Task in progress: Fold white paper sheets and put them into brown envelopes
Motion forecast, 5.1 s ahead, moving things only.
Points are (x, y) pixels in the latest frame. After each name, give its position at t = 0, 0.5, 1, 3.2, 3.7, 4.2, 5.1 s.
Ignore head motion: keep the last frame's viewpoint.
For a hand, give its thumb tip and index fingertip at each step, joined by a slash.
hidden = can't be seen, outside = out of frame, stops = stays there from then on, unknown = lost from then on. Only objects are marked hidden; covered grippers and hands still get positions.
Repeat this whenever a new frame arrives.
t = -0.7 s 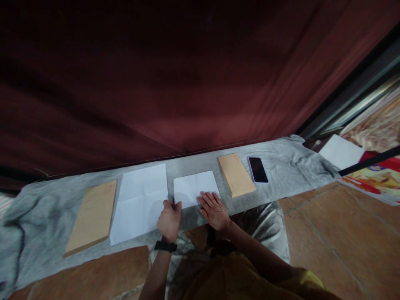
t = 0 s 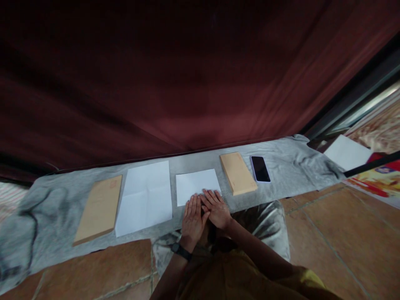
left hand: (207, 212)/(201, 197) (203, 214)/(194, 199) (198, 214)/(186, 201) (207, 211)/(205, 199) (204, 213)/(198, 199) (198, 214)/(185, 202) (182, 196)/(179, 197)
right hand: (203, 207)/(199, 197) (207, 209)/(204, 198) (213, 210)/(213, 197) unknown

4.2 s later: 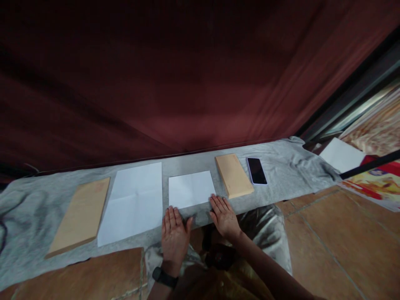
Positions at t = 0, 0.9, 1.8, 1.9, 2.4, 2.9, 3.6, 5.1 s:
folded white paper sheet: (191, 189) (190, 191) (183, 193) (185, 192) (188, 192) stops
left hand: (190, 219)/(177, 207) (174, 199)/(171, 201) (194, 210)/(188, 207) (197, 208)/(192, 205) (205, 225)/(206, 228) (196, 191)/(193, 183) (201, 197)/(202, 188) (178, 201)/(177, 195)
right hand: (211, 213)/(209, 199) (214, 213)/(212, 200) (210, 196)/(207, 187) (210, 194)/(206, 186) (209, 198)/(206, 187) (196, 194)/(195, 183) (203, 180)/(197, 175) (210, 216)/(204, 202)

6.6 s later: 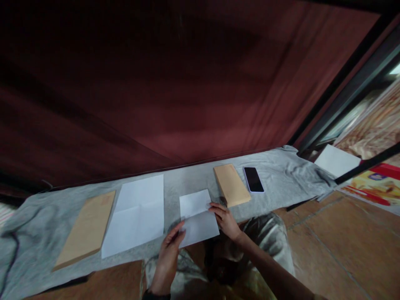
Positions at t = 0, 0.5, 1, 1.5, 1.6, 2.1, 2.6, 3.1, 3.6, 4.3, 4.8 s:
folded white paper sheet: (197, 215) (194, 207) (194, 202) (193, 201) (194, 204) (195, 210) (194, 202) (195, 209) (198, 210) stops
left hand: (185, 231)/(183, 223) (185, 219)/(184, 212) (173, 222)/(174, 217) (183, 215)/(183, 210) (183, 220)/(184, 212) (177, 225)/(185, 215) (180, 218)/(185, 212) (173, 219)/(186, 205) (183, 214)/(193, 210) (213, 207)/(215, 198) (210, 207)/(210, 197)
right hand: (215, 214)/(207, 211) (214, 209)/(204, 203) (211, 207)/(206, 207) (210, 207)/(206, 204) (213, 210)/(206, 207) (216, 215)/(206, 208) (213, 210)/(207, 206) (215, 212)/(209, 208) (212, 219)/(205, 209) (213, 227)/(206, 211) (212, 225)/(206, 209)

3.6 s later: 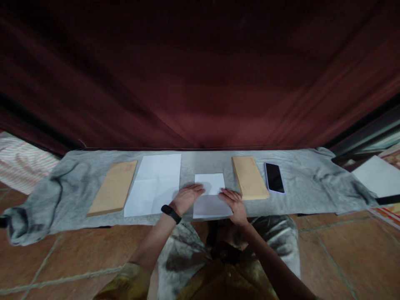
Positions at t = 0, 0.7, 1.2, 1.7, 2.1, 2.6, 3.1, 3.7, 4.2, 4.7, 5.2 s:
folded white paper sheet: (211, 195) (211, 195) (211, 196) (210, 195) (210, 185) stops
left hand: (196, 196)/(206, 194) (227, 196)/(229, 187) (223, 195)/(225, 185) (194, 214)/(202, 200) (196, 194)/(197, 196) (197, 190)/(195, 197) (197, 190)/(195, 195) (197, 190)/(194, 195) (197, 190)/(194, 194) (202, 191)/(200, 186) (220, 209)/(218, 193)
right hand: (224, 207)/(218, 196) (223, 214)/(219, 198) (223, 212)/(219, 196) (226, 206)/(221, 195) (225, 193)/(223, 189) (225, 189)/(226, 181) (224, 189)/(224, 181) stops

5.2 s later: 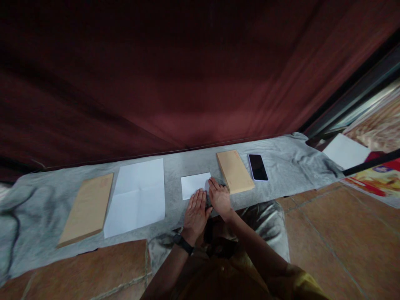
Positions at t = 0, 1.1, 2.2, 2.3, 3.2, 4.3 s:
left hand: (209, 208)/(206, 193) (205, 209)/(205, 193) (198, 211)/(191, 197) (198, 211)/(190, 198) (197, 211)/(196, 196) (198, 211)/(194, 197)
right hand: (210, 190)/(209, 181) (204, 202)/(200, 192) (203, 207)/(201, 192) (204, 207)/(201, 192) (211, 205)/(210, 191) (211, 206)/(209, 193)

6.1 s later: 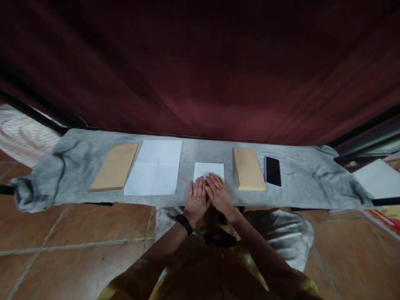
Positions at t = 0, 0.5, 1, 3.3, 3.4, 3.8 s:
left hand: (211, 198)/(206, 181) (212, 196)/(205, 181) (210, 196)/(204, 180) (202, 174)/(196, 167) (201, 175)/(195, 167) (202, 173)/(196, 163)
right hand: (208, 188)/(207, 178) (212, 180)/(210, 172) (219, 170)/(214, 163) (225, 181)/(225, 178) (225, 183)/(225, 178) (225, 185)/(223, 179)

